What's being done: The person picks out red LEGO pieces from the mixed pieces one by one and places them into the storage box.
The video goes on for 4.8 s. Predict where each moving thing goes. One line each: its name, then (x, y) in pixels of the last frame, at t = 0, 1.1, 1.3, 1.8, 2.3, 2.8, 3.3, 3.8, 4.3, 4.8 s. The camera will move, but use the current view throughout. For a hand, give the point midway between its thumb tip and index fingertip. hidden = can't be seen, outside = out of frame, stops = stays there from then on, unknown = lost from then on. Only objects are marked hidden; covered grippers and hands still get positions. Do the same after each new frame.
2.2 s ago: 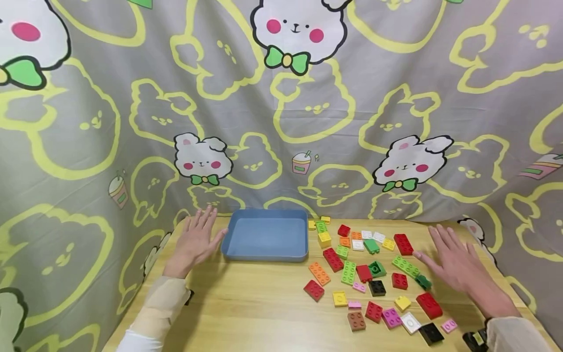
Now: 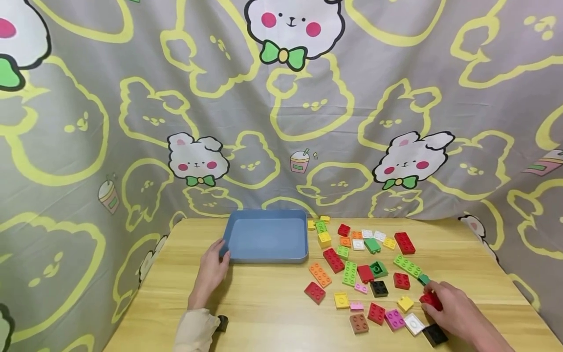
red LEGO brick: (431, 300) (432, 300) (430, 297) (408, 283) (385, 266) (353, 251) (322, 245) (309, 240) (294, 238) (289, 243)
right hand: (425, 303) (428, 300) (425, 297) (408, 285) (382, 267) (348, 252) (319, 246) (303, 242) (288, 241) (285, 245)

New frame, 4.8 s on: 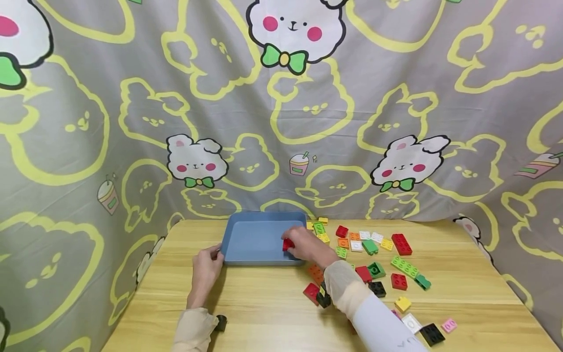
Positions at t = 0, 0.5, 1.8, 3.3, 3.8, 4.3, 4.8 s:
right hand: (284, 246) (286, 253) (292, 250) (308, 299) stops

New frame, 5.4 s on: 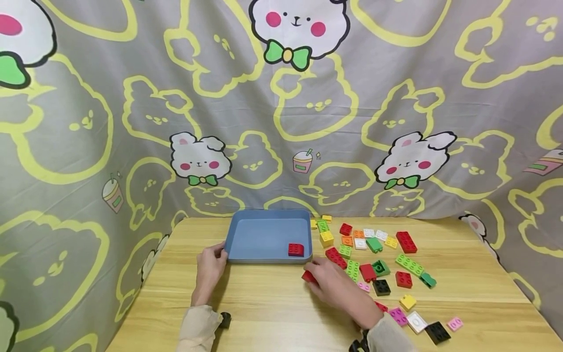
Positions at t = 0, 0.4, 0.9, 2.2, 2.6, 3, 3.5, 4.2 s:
flat red LEGO brick: (309, 278) (298, 268) (290, 256) (274, 246) (271, 249) stops
right hand: (306, 279) (295, 270) (287, 260) (270, 249) (270, 253) (271, 255) (269, 248) (290, 244)

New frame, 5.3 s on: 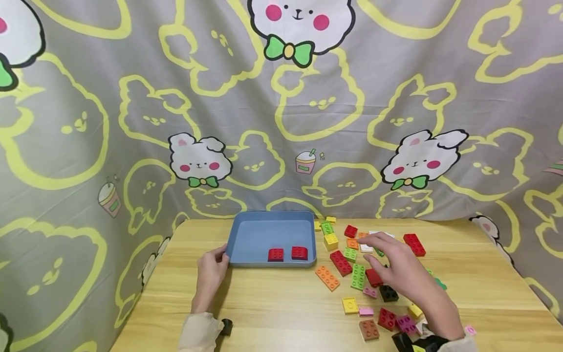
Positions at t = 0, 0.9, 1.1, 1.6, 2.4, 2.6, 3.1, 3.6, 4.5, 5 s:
square red LEGO brick: (411, 285) (411, 285) (411, 285) (411, 284) (405, 282) (406, 281) (410, 271) (395, 263) (327, 250) (291, 246)
right hand: (361, 253) (417, 264) (419, 267) (413, 281) (405, 287) (407, 287) (411, 278) (393, 268) (323, 253) (287, 249)

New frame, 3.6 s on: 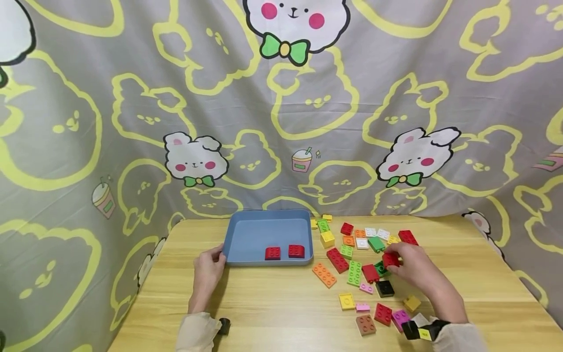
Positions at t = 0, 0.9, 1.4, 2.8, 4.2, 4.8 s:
square red LEGO brick: (391, 259) (323, 248) (288, 244) (250, 251) stops
right hand: (388, 264) (319, 251) (284, 247) (251, 255) (256, 251) (297, 272)

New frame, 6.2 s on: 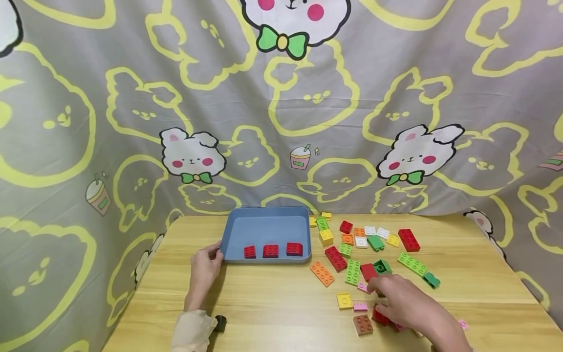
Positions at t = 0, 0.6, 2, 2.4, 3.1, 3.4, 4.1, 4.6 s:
square red LEGO brick: (381, 316) (377, 312) (370, 293) (352, 272) (314, 238) (299, 232) (292, 229) (291, 233)
right hand: (371, 306) (377, 317) (370, 302) (351, 277) (311, 242) (297, 234) (291, 231) (292, 236)

